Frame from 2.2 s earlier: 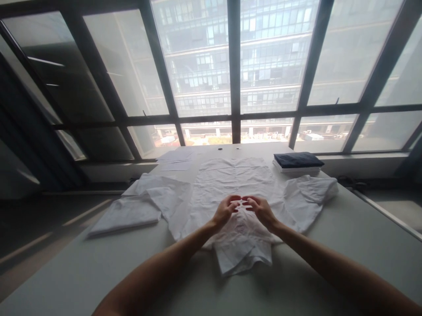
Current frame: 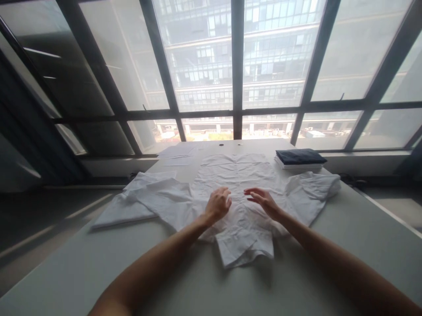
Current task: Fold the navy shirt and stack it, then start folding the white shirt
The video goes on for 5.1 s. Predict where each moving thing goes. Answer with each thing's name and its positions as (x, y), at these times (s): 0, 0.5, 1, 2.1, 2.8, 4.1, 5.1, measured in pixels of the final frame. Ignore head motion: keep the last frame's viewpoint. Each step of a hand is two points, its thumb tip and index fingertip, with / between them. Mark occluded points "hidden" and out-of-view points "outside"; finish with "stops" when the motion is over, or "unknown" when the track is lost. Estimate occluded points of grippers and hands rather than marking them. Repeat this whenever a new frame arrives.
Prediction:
left hand: (228, 196)/(230, 191) (238, 210)/(239, 198) (239, 210)/(240, 198) (239, 210)/(238, 198) (239, 210)/(238, 198) (231, 199)/(234, 194) (230, 197)/(234, 194)
right hand: (252, 194)/(250, 192) (284, 180)/(280, 177) (249, 192)/(244, 190) (254, 191)/(249, 188) (258, 189)/(255, 186) (253, 196)/(249, 191) (250, 197)/(247, 196)

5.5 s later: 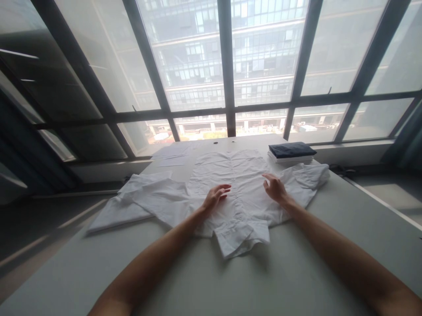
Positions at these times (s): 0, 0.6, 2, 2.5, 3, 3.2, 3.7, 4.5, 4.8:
left hand: (227, 190)/(231, 188) (238, 207)/(239, 194) unknown
right hand: (263, 181)/(262, 175) (245, 201)/(241, 191) (245, 201)/(241, 191) (245, 201)/(241, 191) (244, 200)/(241, 191) (244, 200)/(240, 191) (244, 200)/(240, 191) (245, 197)/(243, 188) (253, 190)/(252, 183)

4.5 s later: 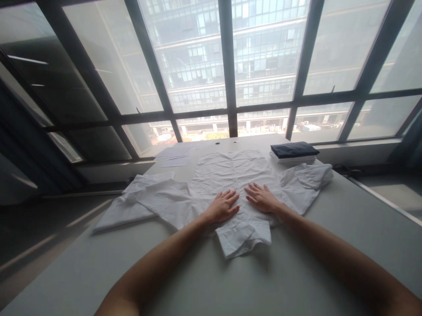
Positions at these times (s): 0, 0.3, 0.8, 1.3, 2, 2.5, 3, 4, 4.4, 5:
right hand: (247, 197)/(245, 188) (255, 190)/(254, 183) (249, 193)/(244, 183) (243, 200)/(241, 187) (258, 186)/(258, 180) (244, 204)/(238, 191) (243, 204)/(239, 192) (260, 190)/(260, 181) (251, 186)/(242, 192) (278, 174)/(270, 173)

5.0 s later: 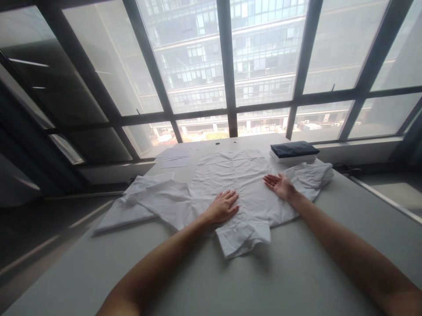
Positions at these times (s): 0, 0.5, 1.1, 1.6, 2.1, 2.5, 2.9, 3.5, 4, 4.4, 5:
right hand: (278, 174)/(270, 173) (250, 194)/(243, 202) (266, 180)/(263, 175) (265, 180)/(262, 176) (261, 178)/(255, 179) (252, 190)/(244, 195) (269, 178)/(267, 175) (270, 175)/(264, 173) (253, 191)/(245, 199) (277, 175)/(275, 171) (256, 182)/(246, 194)

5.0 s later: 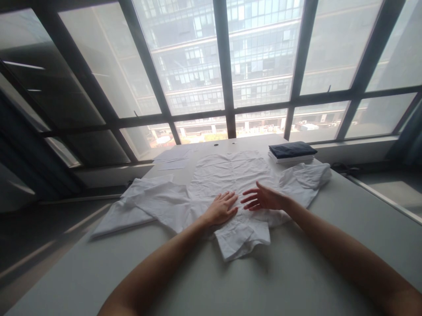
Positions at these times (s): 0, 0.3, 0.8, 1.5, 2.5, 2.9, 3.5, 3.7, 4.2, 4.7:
white shirt: (233, 193) (233, 193) (233, 193) (233, 193) (239, 209) stops
left hand: (238, 208)/(239, 197) (238, 209)/(239, 197) (238, 203)/(240, 193) (207, 185)/(206, 182) (231, 213)/(230, 200) (234, 196)/(237, 188) (234, 197)/(235, 188) (234, 196)/(235, 188) (235, 196)/(237, 188) (241, 199)/(241, 189)
right hand: (255, 183)/(245, 195) (258, 179)/(250, 183) (272, 173)/(264, 173) (269, 175)/(265, 173) (253, 207)/(247, 196) (235, 186)/(229, 189) (282, 166)/(274, 163) (256, 167)/(252, 164) (250, 178)/(245, 174) (244, 189)/(244, 182)

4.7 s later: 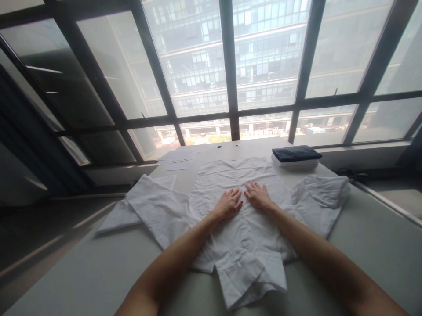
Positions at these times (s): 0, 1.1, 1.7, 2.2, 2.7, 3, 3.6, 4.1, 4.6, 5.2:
left hand: (242, 201)/(243, 192) (231, 193)/(229, 183) (234, 197)/(232, 187) (234, 197)/(232, 188) (233, 196)/(232, 188) (233, 196)/(232, 188) (231, 195)/(231, 187) (212, 186)/(212, 181) (235, 197)/(236, 190) (224, 195)/(223, 187)
right hand: (246, 192)/(246, 184) (247, 192)/(248, 186) (246, 189)/(245, 183) (261, 173)/(252, 171) (261, 168)/(259, 168) (242, 208)/(237, 200) (274, 199)/(271, 189) (271, 205)/(267, 195) stops

